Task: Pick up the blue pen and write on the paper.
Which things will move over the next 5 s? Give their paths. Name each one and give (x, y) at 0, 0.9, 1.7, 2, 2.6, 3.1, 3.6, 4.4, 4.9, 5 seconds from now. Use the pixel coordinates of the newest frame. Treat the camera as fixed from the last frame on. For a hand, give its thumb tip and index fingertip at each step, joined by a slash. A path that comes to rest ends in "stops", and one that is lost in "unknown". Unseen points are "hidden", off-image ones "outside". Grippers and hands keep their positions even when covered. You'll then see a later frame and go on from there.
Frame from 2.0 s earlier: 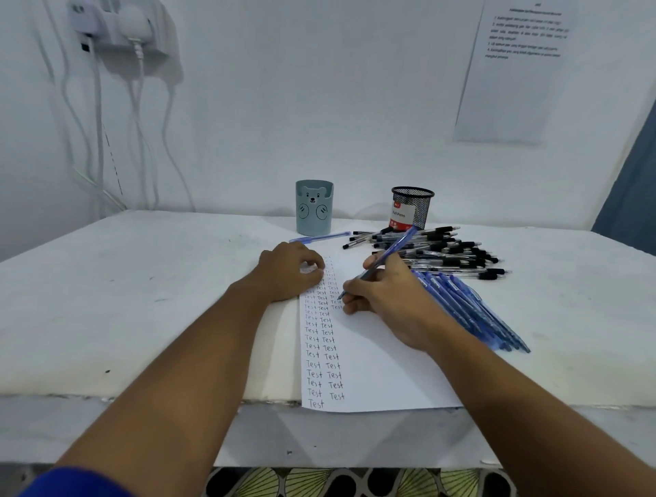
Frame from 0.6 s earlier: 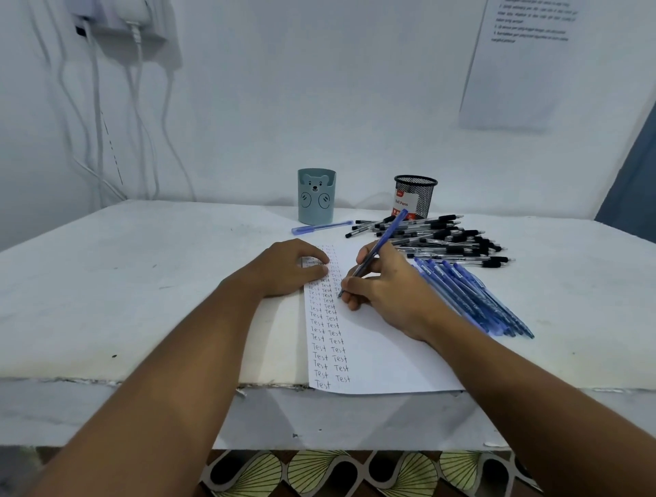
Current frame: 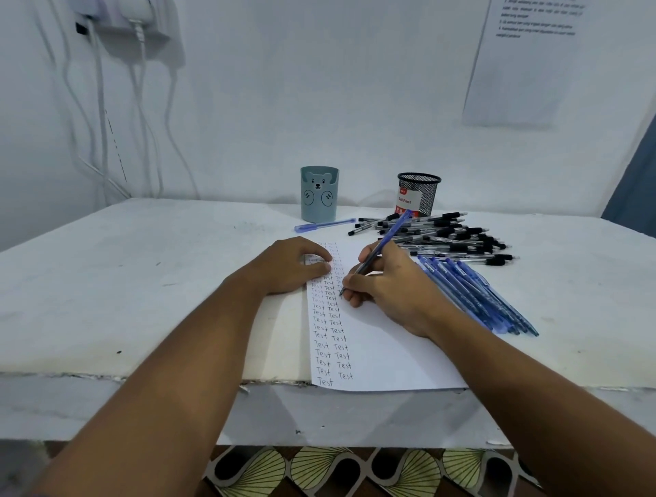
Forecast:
blue pen with dark grip: (377, 251) (385, 247) (386, 248) (384, 248) (398, 242) (401, 251) (417, 228) hidden hidden hidden
left hand: (330, 263)/(332, 258) (329, 262)/(331, 258) (328, 262)/(331, 258) (328, 262)/(332, 258) (328, 263)/(330, 257) (327, 262)/(331, 257) (327, 261)/(331, 257) (325, 263)/(330, 258) (295, 248)/(302, 251) (278, 245)/(291, 246)
right hand: (347, 279)/(364, 261) (357, 278)/(369, 258) (358, 278)/(371, 260) (357, 278)/(368, 260) (369, 245)/(381, 249) (406, 219)/(391, 232) (408, 199)/(406, 204) (432, 264)/(428, 242) (370, 237)/(367, 231) (359, 234)/(353, 228)

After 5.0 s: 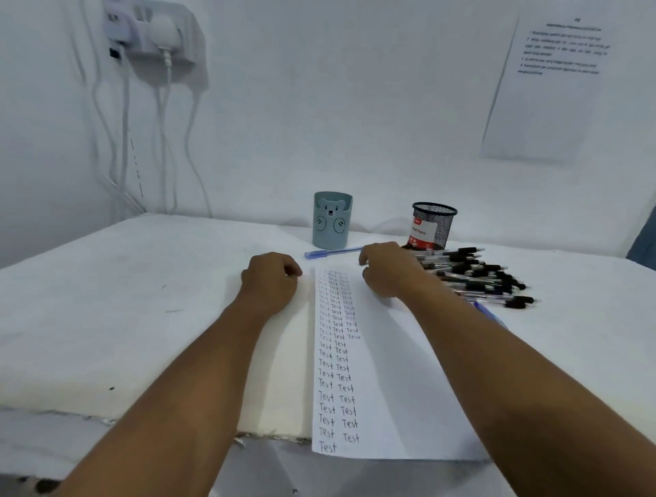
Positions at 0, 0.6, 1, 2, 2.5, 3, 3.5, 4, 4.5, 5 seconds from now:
translucent blue capped pen: (336, 251) (332, 254) (343, 239) (370, 259) (372, 258) (382, 256) (407, 253) (396, 297) stops
left hand: (287, 273)/(300, 275) (281, 262)/(294, 262) (303, 254)/(295, 236) (337, 278)/(332, 272) (349, 265)/(353, 265) (360, 262)/(362, 263) (324, 287)/(323, 285) (327, 296)/(326, 293) stops
right hand: (371, 266)/(365, 259) (346, 257)/(335, 246) (357, 239)/(342, 220) (391, 248)/(397, 239) (377, 242)/(375, 248) (390, 238)/(381, 249) (394, 253)/(409, 244) (366, 318)/(386, 299) (362, 326)/(382, 305) (362, 330)/(380, 307)

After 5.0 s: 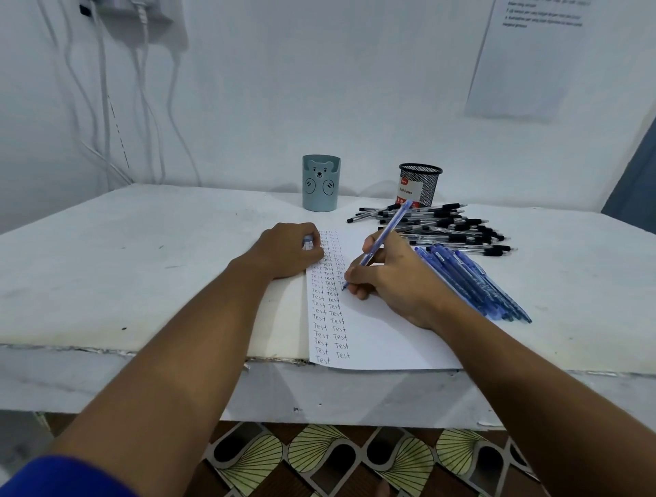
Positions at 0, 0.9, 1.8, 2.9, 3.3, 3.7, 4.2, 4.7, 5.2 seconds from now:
translucent blue capped pen: (378, 244) (382, 242) (385, 241) (406, 224) (392, 227) (390, 227) (421, 206) (442, 258) hidden
left hand: (321, 248)/(317, 246) (319, 247)/(318, 245) (315, 222)/(326, 229) (331, 245)/(335, 229) (338, 246)/(342, 227) (338, 245)/(347, 232) (336, 229)/(341, 212) (339, 243)/(338, 241) (340, 243)/(336, 242)
right hand: (351, 275)/(367, 253) (356, 273)/(370, 252) (357, 270)/(371, 251) (397, 221)/(418, 217) (404, 216)/(405, 217) (396, 219)/(406, 218) (433, 189)/(444, 187) (419, 237)/(445, 242) (383, 276)/(438, 285)

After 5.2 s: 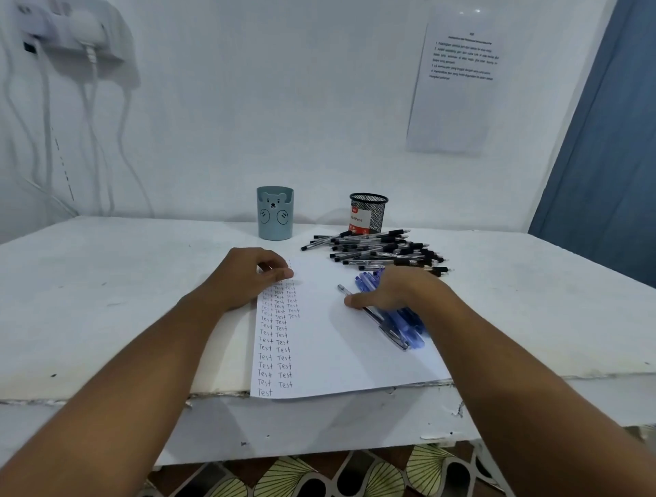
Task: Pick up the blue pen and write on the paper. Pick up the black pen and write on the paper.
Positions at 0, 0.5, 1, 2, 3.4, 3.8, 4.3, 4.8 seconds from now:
bunch of blue pens: (390, 307) (384, 303) (326, 288) (261, 260) (241, 254) (246, 253) (240, 248) (240, 248)
black pen with clear barrel: hidden hidden hidden hidden hidden hidden (411, 271) (385, 254)
left hand: (291, 272)/(287, 271) (289, 265)/(286, 269) (232, 254)/(235, 250) (228, 247)/(226, 243) (226, 248)/(229, 249) (252, 251)/(248, 240) (287, 276)/(279, 269) (282, 285)/(290, 274)
right hand: (329, 303)/(384, 307) (354, 299)/(379, 291) (305, 281)/(326, 276) (256, 232)/(271, 233) (274, 255)/(262, 249) (373, 240)/(357, 242) (392, 273)/(376, 271) (360, 246)/(350, 232)

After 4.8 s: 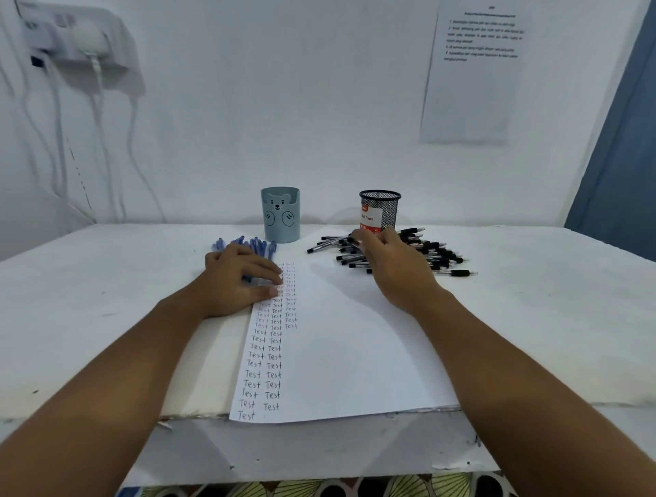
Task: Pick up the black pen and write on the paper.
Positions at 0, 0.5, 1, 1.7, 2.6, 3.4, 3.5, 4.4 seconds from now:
black pen with clear barrel: (395, 256) (380, 228) (388, 236) (365, 242) (326, 278) (329, 275) (328, 277) (335, 274)
left hand: (280, 292)/(290, 279) (281, 291)/(288, 278) (281, 288)/(287, 278) (283, 291)/(283, 287) stops
right hand: (366, 247)/(355, 233) (374, 231)/(365, 209) (395, 212)/(387, 228) (332, 272)/(350, 251) (296, 311)/(308, 296) (299, 308)/(312, 291) (298, 311)/(311, 293) (305, 308)/(316, 289)

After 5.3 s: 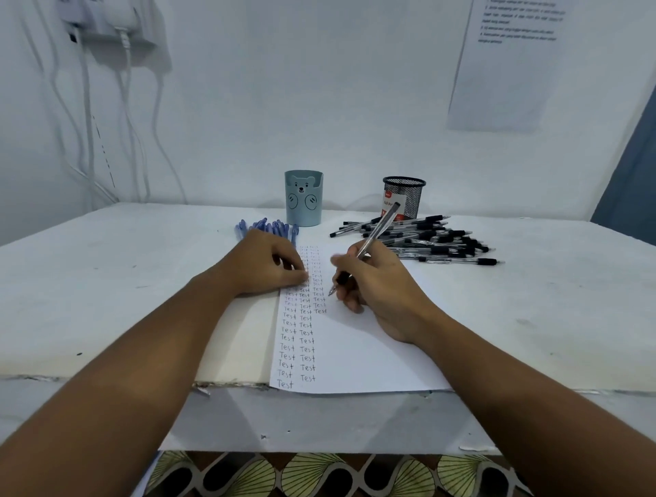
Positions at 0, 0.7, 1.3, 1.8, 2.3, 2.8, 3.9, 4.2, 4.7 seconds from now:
black pen with clear barrel: (365, 248) (387, 249) (389, 252) (463, 274) (478, 304) (464, 301) stops
black pen with clear barrel: (458, 260) (458, 260) (458, 260) (458, 260) (458, 260) (458, 260) (406, 203) (398, 222) (370, 254)
right hand: (334, 255)/(346, 260) (386, 218)/(377, 228) (385, 227)/(376, 238) (433, 257)/(433, 244) (446, 275)/(437, 274) (471, 260)/(456, 253) (400, 204)/(429, 149) (400, 213)/(416, 178) (344, 262)/(363, 246)

